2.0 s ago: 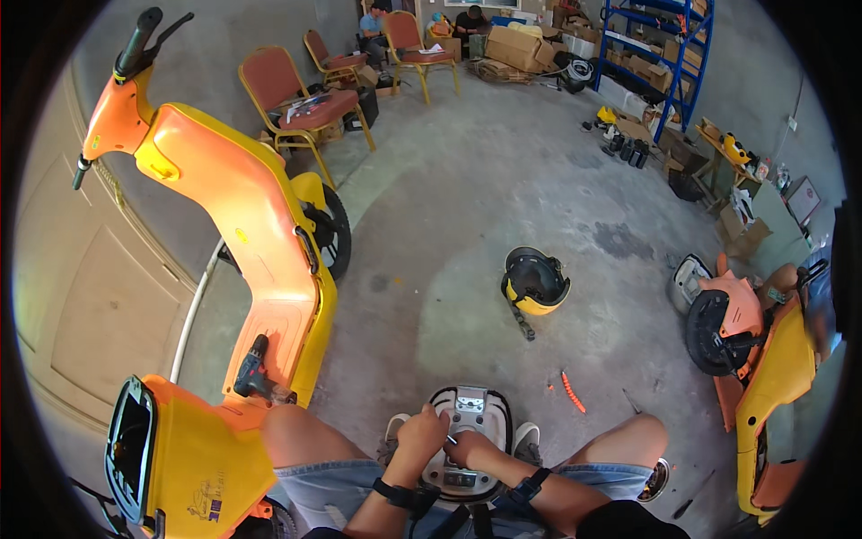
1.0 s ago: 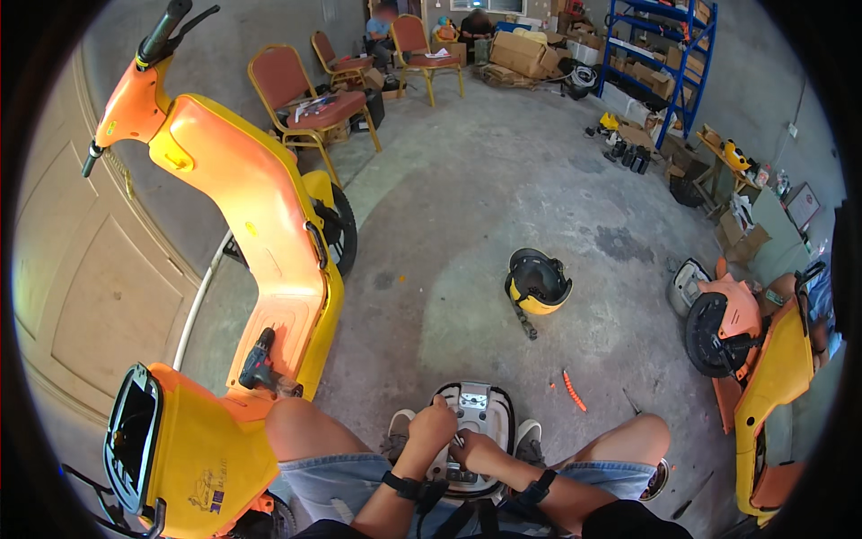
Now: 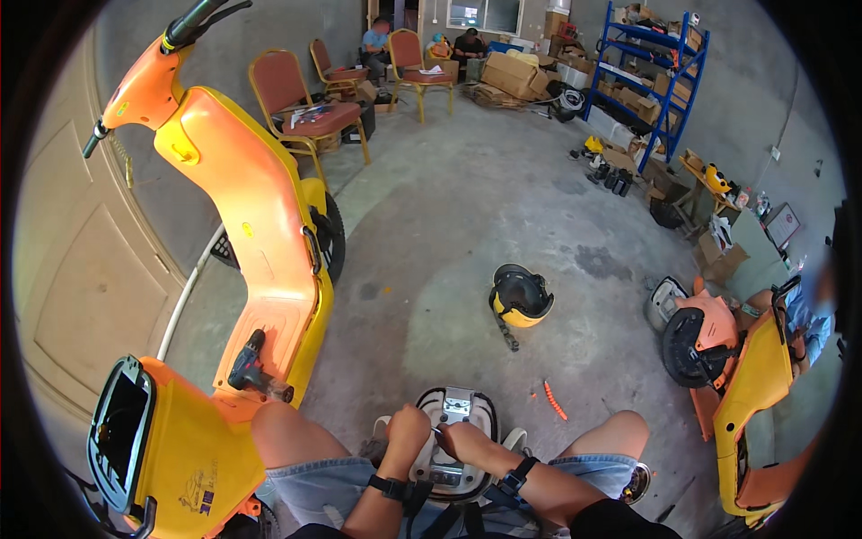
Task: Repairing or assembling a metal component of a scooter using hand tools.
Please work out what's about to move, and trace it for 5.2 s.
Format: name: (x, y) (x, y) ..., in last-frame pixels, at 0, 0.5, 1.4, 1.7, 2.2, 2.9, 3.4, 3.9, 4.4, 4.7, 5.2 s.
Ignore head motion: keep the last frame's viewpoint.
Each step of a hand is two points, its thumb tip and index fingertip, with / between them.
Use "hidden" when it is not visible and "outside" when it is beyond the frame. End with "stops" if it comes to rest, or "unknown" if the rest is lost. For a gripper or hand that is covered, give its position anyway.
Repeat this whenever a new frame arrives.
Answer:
silver metal socket wrench: (436, 431) (439, 430) (452, 431) (445, 433) (432, 412) hidden hidden hidden (448, 452) (450, 444) (444, 439)
left hand: (418, 414)/(414, 419) (423, 408)/(420, 412) (441, 409)/(438, 406) (431, 408)/(424, 402) (447, 417)/(426, 413) (457, 424)/(445, 415) (451, 416)/(456, 411) (444, 412)/(446, 404) (448, 440)/(441, 434) (464, 466)/(443, 433) (450, 456)/(446, 440)
right hand: (439, 437)/(443, 436) (443, 439)/(447, 437) (453, 437)/(458, 437) (439, 436)/(448, 444) (436, 439)/(440, 441) (435, 447)/(429, 446) (458, 435)/(438, 406) (448, 430)/(432, 401) (445, 431)/(442, 407) (448, 423)/(450, 415) (444, 423)/(448, 411)

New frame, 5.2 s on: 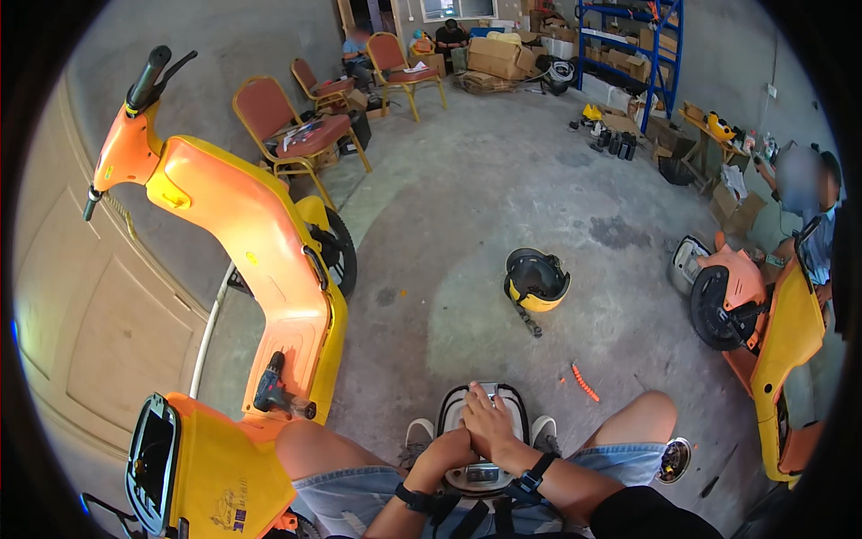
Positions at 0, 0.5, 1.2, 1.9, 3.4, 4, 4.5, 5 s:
silver metal socket wrench: (467, 439) (462, 434) (459, 446) (464, 416) (452, 442) (460, 440) (453, 440) (453, 435)
left hand: (476, 454)/(471, 439) (455, 447)/(453, 430) (457, 414)/(452, 408) (471, 403)/(468, 399) (426, 406)/(429, 409) (448, 396)/(451, 398) (446, 393)/(448, 399) (430, 400)/(436, 406)
right hand: (465, 422)/(468, 410) (470, 435)/(474, 431) (457, 454)/(468, 454) (455, 451)/(464, 456) (453, 449)/(461, 452) (458, 445)/(462, 452) (452, 442)/(458, 448) (457, 445)/(467, 447)

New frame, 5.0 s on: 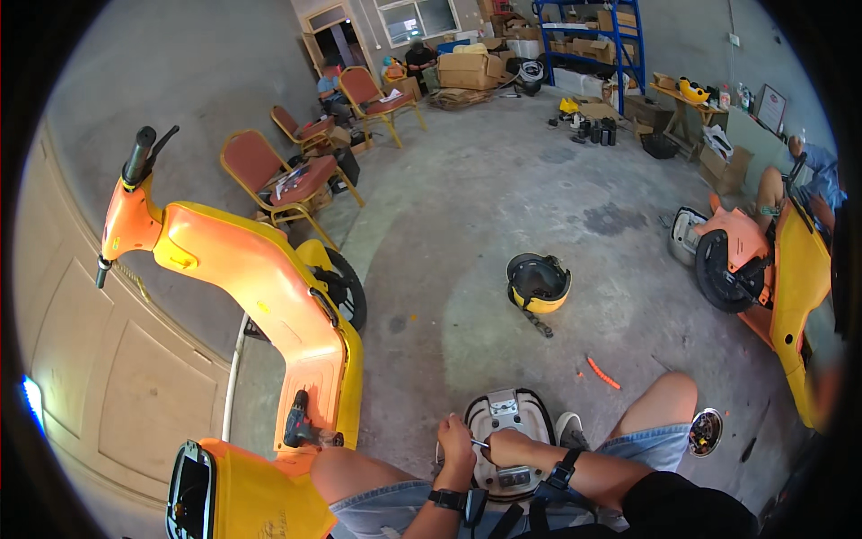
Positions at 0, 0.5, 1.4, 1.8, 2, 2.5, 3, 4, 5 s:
left hand: (452, 413)/(459, 418) (453, 411)/(460, 417) (474, 401)/(479, 406) (460, 408)/(462, 413) (453, 412)/(457, 415) (455, 411)/(457, 415) (474, 400)/(478, 402) (443, 402)/(448, 403) (460, 403)/(468, 401)

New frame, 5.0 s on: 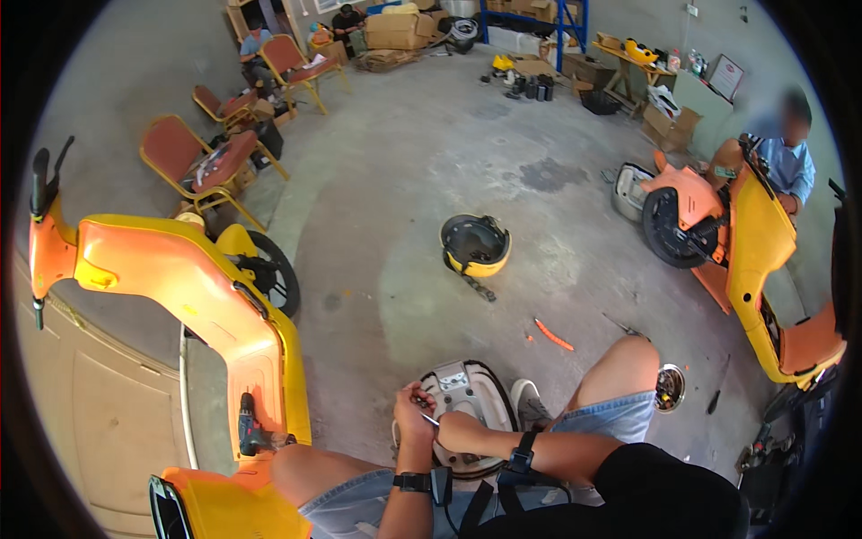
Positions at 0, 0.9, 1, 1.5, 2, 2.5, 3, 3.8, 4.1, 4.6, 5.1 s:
silver metal socket wrench: (430, 419) (428, 416) (424, 419) (425, 416) (422, 414) (435, 428) (429, 423) (426, 427) (422, 417) (425, 414) (476, 365)
left hand: (409, 386)/(418, 383) (394, 393)/(398, 390) (390, 395)/(395, 391) (395, 392)/(400, 390) (396, 391)/(401, 389) (401, 400)/(407, 399) (403, 409)/(408, 406) (400, 412)/(405, 408) (396, 400)/(406, 396) (400, 404)/(404, 404) (428, 401)/(428, 396)
right hand: (442, 433)/(448, 434) (445, 431)/(452, 433) (442, 436)/(450, 438) (447, 433)/(454, 433) (439, 426)/(447, 429) (448, 436)/(453, 436) (450, 436)/(458, 438) (450, 438)/(456, 439) (444, 432)/(452, 435) (445, 431)/(457, 431) (471, 385)/(473, 384)

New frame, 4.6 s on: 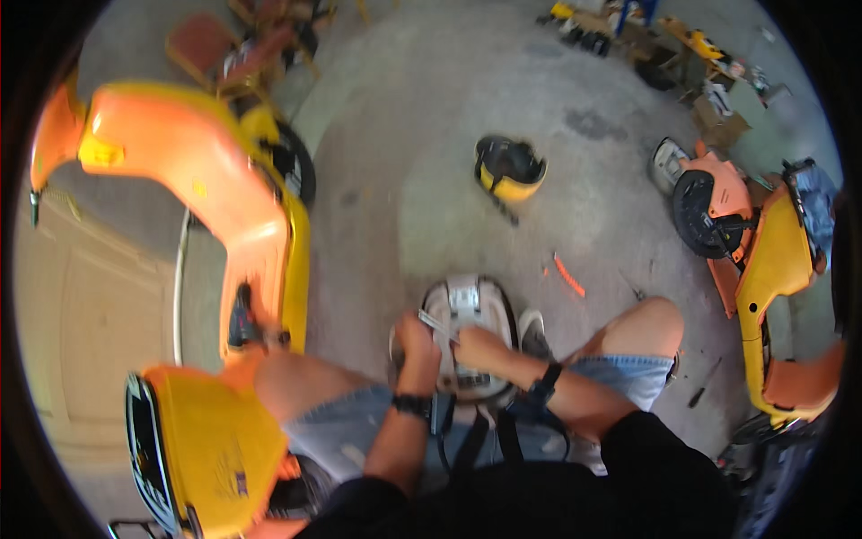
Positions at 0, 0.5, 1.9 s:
silver metal socket wrench: (436, 325) (501, 282) hidden
left hand: (410, 311)/(415, 311) (440, 313)/(440, 307) (446, 350)/(439, 347)
right hand: (454, 347)/(464, 350) (492, 302)/(493, 302) (460, 343)/(455, 335)

